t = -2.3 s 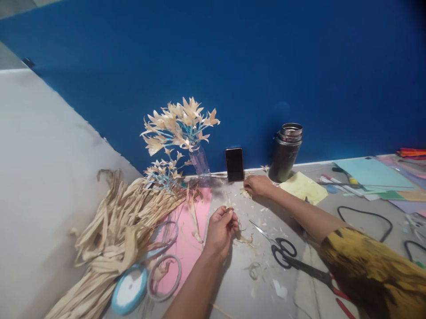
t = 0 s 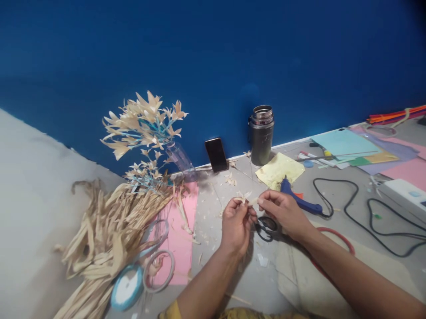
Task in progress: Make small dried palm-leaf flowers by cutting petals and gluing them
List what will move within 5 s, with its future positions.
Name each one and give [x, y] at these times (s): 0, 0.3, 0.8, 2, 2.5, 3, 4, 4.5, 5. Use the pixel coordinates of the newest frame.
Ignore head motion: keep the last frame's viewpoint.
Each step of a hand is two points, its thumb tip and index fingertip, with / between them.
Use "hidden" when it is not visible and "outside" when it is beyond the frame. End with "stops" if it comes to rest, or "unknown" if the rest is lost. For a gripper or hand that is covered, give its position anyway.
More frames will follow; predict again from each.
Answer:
blue hot glue gun: [296, 198] [296, 198] [293, 192] [298, 178] [296, 180] [295, 182] [286, 186] [286, 189] [287, 191]
small palm-leaf flower on a thin stem: [245, 201] [240, 187] [256, 169] [258, 166] [258, 167] [260, 171] [261, 170] [261, 170] [262, 162]
left hand: [250, 200]/[244, 204] [248, 187]/[241, 192] [261, 169]/[256, 170] [262, 166]/[256, 169] [262, 167]/[255, 171] [264, 172]/[256, 173] [265, 172]/[257, 173] [264, 173]/[257, 172] [267, 164]/[259, 170]
right hand: [255, 200]/[261, 207] [274, 202]/[274, 205] [298, 203]/[296, 197] [292, 194]/[292, 194] unknown

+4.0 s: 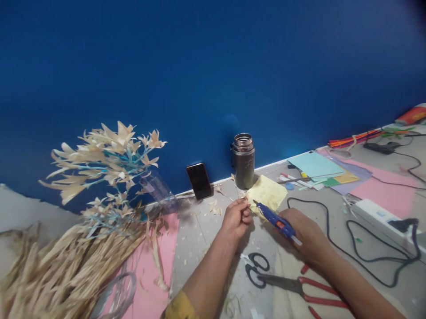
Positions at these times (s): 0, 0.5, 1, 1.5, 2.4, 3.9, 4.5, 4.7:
blue hot glue gun: [275, 219] [275, 221] [276, 221] [280, 223] [289, 229] stops
small palm-leaf flower on a thin stem: [248, 198] [247, 198] [248, 192] [282, 221] [282, 216] [285, 216] [281, 216] [281, 216]
left hand: [252, 201]/[244, 202] [251, 202]/[244, 201] [253, 195]/[245, 200] [287, 221]/[279, 219] [280, 217]/[275, 214] stops
right hand: [281, 227]/[277, 224] [283, 228]/[276, 224] [291, 229]/[280, 220] [286, 220]/[282, 218] [304, 210]/[302, 210] [305, 218]/[305, 221] [289, 216]/[289, 220] [290, 215]/[289, 219]

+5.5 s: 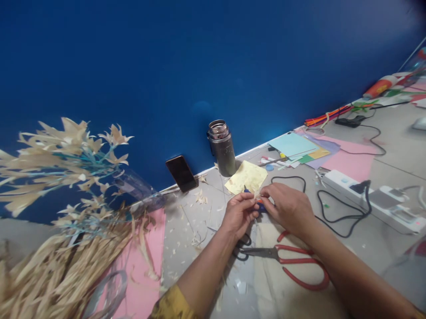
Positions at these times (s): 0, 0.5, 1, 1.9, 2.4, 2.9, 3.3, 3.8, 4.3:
left hand: [257, 202]/[252, 197] [257, 199]/[252, 199] [256, 201]/[251, 196] [258, 202]/[252, 198] [258, 202]/[252, 199] [259, 202]/[252, 201] [259, 204]/[253, 206] [261, 207]/[253, 206] [258, 199]/[249, 197]
right hand: [264, 195]/[264, 197] [263, 196]/[263, 198] [259, 199]/[263, 196] [260, 199]/[259, 200] [261, 200]/[259, 201] [262, 200]/[260, 202] [262, 203]/[259, 206] [256, 204]/[260, 206] [259, 195]/[258, 197]

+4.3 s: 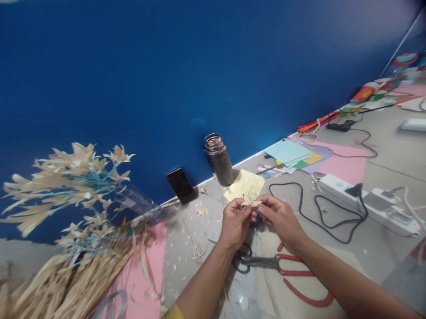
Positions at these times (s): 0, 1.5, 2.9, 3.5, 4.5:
small palm-leaf flower on a thin stem: [252, 204] [254, 210] [254, 210] [248, 205] [235, 201]
left hand: [254, 208]/[246, 206] [255, 212]/[251, 211] [253, 210]/[253, 210] [247, 206]/[246, 208] [231, 199]/[234, 201]
right hand: [255, 204]/[255, 206] [260, 204]/[258, 202] [254, 207]/[262, 217] [255, 207]/[261, 218] [273, 190]/[272, 192]

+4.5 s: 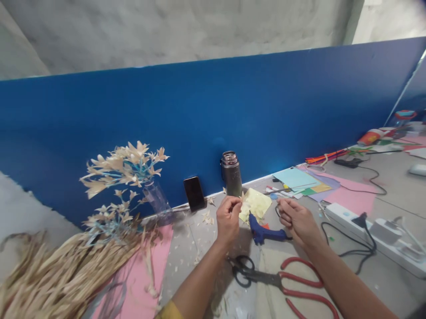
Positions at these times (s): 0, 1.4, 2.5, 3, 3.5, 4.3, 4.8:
small palm-leaf flower on a thin stem: [244, 206] [236, 269] [238, 263] [240, 267] [234, 262] [226, 249] [229, 252]
left hand: [241, 204]/[243, 206] [227, 268]/[231, 278] [232, 266]/[238, 265] [234, 267]/[239, 272] [230, 264]/[231, 268] [227, 253]/[224, 257] [233, 258]/[229, 260]
right hand: [279, 200]/[278, 205] [272, 213]/[277, 227] [241, 259]/[241, 266] [242, 263]/[245, 269] [243, 242]/[250, 255] [230, 261]/[234, 260] [231, 257]/[232, 255]

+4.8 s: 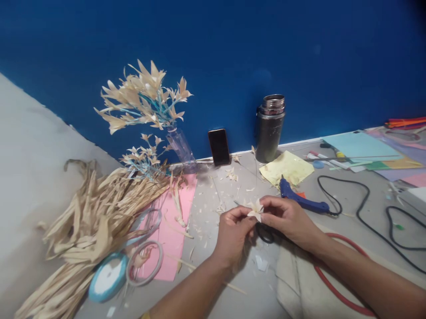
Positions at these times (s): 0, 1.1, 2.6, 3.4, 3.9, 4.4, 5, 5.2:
small palm-leaf flower on a thin stem: [256, 210] [272, 202] [245, 207] [216, 189] [205, 206] [230, 204] [257, 224] [264, 214]
left hand: [261, 217]/[254, 217] [259, 211]/[263, 203] [249, 210]/[247, 216] [226, 195]/[218, 196] [216, 214]/[211, 214] [230, 205]/[234, 213] [253, 224]/[258, 224] [245, 216]/[243, 217]
right hand: [257, 216]/[258, 213] [273, 204]/[272, 207] [263, 211]/[264, 211] [281, 189]/[291, 211] [268, 203]/[292, 209] [263, 211]/[270, 224] [259, 223]/[265, 231] [265, 210]/[270, 220]

